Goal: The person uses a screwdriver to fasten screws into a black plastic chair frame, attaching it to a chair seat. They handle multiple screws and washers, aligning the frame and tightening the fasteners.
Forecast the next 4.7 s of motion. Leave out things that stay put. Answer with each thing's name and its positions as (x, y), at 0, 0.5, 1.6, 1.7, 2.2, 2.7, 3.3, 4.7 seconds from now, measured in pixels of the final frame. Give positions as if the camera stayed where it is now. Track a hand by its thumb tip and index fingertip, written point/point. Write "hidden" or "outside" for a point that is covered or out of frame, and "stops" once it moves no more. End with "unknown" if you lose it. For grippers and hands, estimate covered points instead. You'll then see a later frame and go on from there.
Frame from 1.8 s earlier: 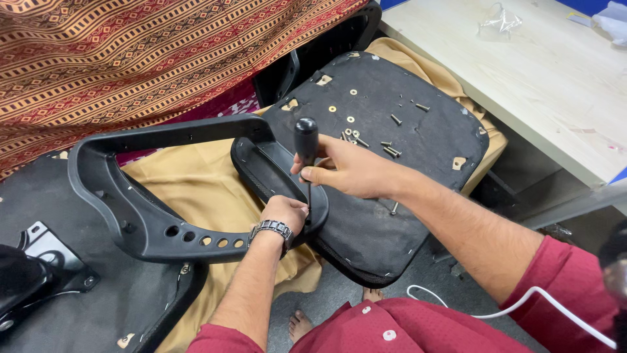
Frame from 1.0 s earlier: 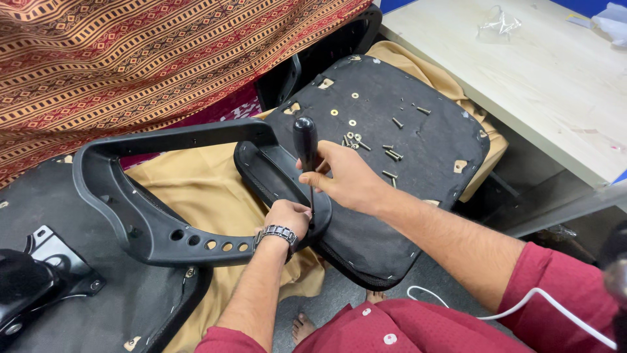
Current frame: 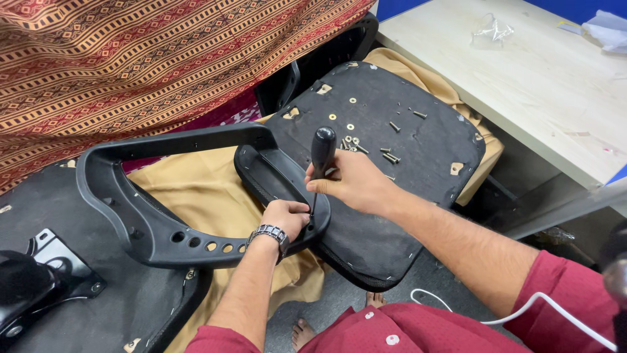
black-handled screwdriver: (319, 167) (314, 170) (314, 177) (315, 176) (291, 185) (289, 188) (308, 179) (308, 173)
left hand: (307, 217)/(306, 209) (312, 220)/(300, 211) (315, 211)/(307, 207) (312, 210)/(306, 210) (312, 212)/(304, 223) (310, 211)/(301, 224) (312, 212)/(307, 213) (308, 207)/(302, 200)
right hand: (310, 187)/(309, 176) (312, 186)/(305, 177) (297, 202)/(308, 186) (296, 200)/(313, 185) (292, 204)/(288, 194) (294, 205)/(284, 196) (294, 203)/(297, 183) (293, 195)/(306, 181)

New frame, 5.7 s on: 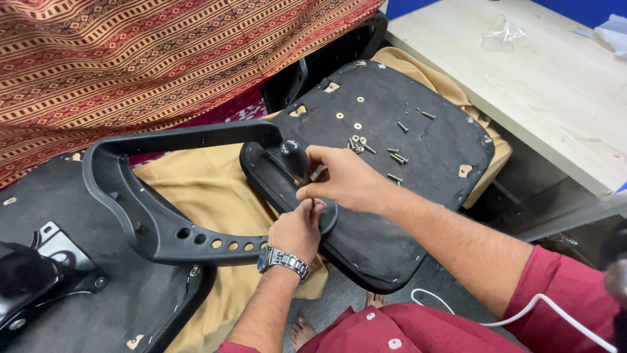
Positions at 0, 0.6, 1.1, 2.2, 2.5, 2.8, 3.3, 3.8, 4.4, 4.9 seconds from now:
black-handled screwdriver: (300, 174) (302, 179) (300, 181) (306, 172) (313, 171) (317, 178) (321, 172) (302, 172) (297, 178) (314, 168)
right hand: (300, 195)/(300, 175) (301, 200)/(292, 178) (300, 202)/(288, 188) (305, 193)/(295, 180) (302, 193)/(300, 172) (301, 197)/(312, 178) (307, 202)/(301, 176) (300, 195)/(289, 181) (294, 197)/(308, 176) (300, 187)/(303, 173)

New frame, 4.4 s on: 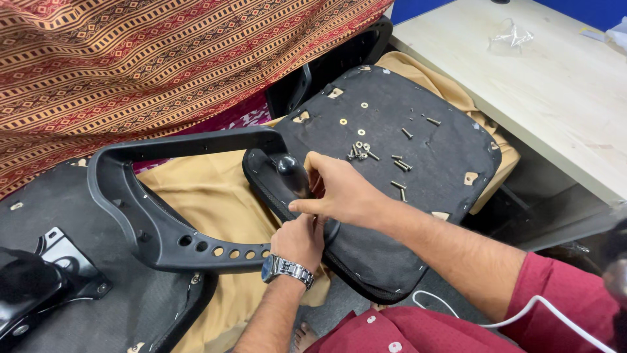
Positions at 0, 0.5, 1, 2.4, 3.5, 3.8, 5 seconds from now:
black-handled screwdriver: (299, 186) (315, 176) (302, 184) (309, 178) (301, 180) (316, 178) (322, 181)
right hand: (295, 206)/(310, 184) (302, 195)/(305, 181) (294, 208)/(288, 186) (305, 201)/(299, 186) (302, 201)/(291, 183) (302, 201)/(312, 179) (301, 197)/(318, 181)

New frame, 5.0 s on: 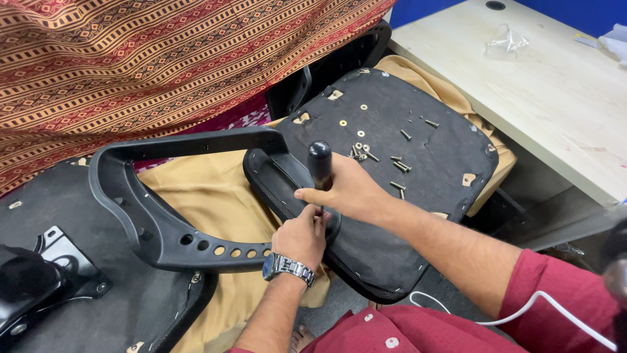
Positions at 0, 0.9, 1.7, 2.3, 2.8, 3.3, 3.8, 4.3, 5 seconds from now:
black-handled screwdriver: (321, 178) (316, 171) (312, 169) (306, 182) (368, 157) (356, 186) (350, 162) (340, 162) (329, 179)
black plastic chair armrest frame: (171, 226) (170, 224) (170, 224) (173, 222) (172, 223) (179, 218) (210, 183) (200, 174) (212, 143)
left hand: (328, 214)/(320, 217) (322, 209)/(319, 211) (323, 209)/(318, 213) (324, 209)/(319, 216) (350, 227)/(308, 195) (348, 237)/(323, 236) (330, 273)/(313, 251) (303, 281)/(295, 255) (212, 296)/(225, 262)
right hand: (300, 195)/(317, 179) (304, 195)/(299, 179) (299, 191)/(297, 176) (307, 208)/(297, 182) (352, 164)/(351, 162) (335, 190)/(332, 184) (327, 165)/(337, 144) (321, 164)/(330, 160) (305, 194)/(312, 184)

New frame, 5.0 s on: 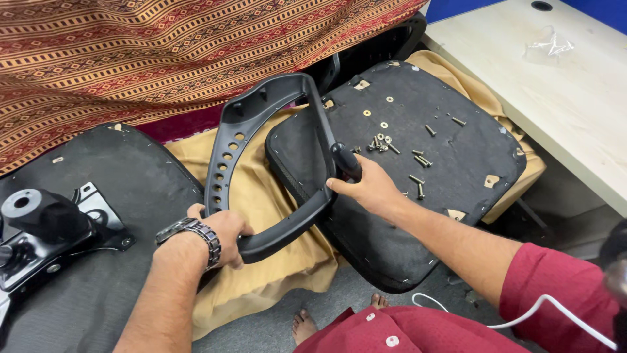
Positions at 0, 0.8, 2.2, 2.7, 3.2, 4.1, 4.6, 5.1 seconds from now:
black-handled screwdriver: (355, 172) (352, 191) (399, 176) (415, 172) (422, 171) (418, 173) (440, 113) (434, 105)
black plastic chair armrest frame: (245, 126) (254, 120) (252, 119) (250, 122) (259, 119) (275, 90) stops
left hand: (232, 272)/(246, 242) (306, 219)/(297, 213) (307, 207)/(305, 202) (301, 211)/(298, 204) (294, 207)/(290, 207) (372, 222)/(371, 206) (423, 152)/(424, 144) (431, 152)/(432, 143)
right hand: (330, 184)/(336, 175) (323, 192)/(330, 197) (381, 181)/(381, 183) (399, 180)/(395, 181) (406, 178)/(402, 180) (402, 182)/(397, 181) (423, 121)/(424, 125) (427, 111)/(430, 108)

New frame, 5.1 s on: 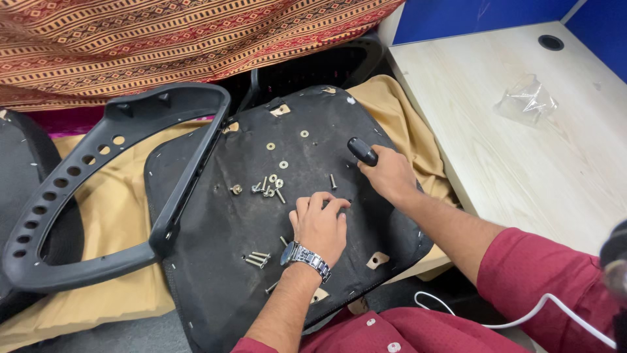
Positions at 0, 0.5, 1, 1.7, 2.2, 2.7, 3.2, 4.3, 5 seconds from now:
black-handled screwdriver: (372, 161) (341, 163) (235, 207) (200, 213) (202, 214) (195, 220) (194, 224) (196, 223) (176, 190)
black plastic chair armrest frame: (130, 128) (130, 128) (140, 139) (125, 146) (128, 146) (133, 143) (137, 142) (143, 142) (155, 139)
left hand: (343, 219)/(348, 209) (312, 236)/(321, 235) (208, 240)/(213, 262) (199, 238)/(203, 235) (202, 239)/(210, 230) (195, 239)/(204, 242) (192, 243)/(202, 243) (196, 242)/(202, 244) (197, 243)/(207, 235)
right hand: (361, 166)/(369, 161) (325, 167)/(328, 163) (211, 215)/(215, 214) (184, 230)/(189, 218) (200, 230)/(198, 220) (201, 236)/(195, 229) (201, 244)/(196, 234) (200, 244)/(201, 227) (157, 188)/(171, 187)

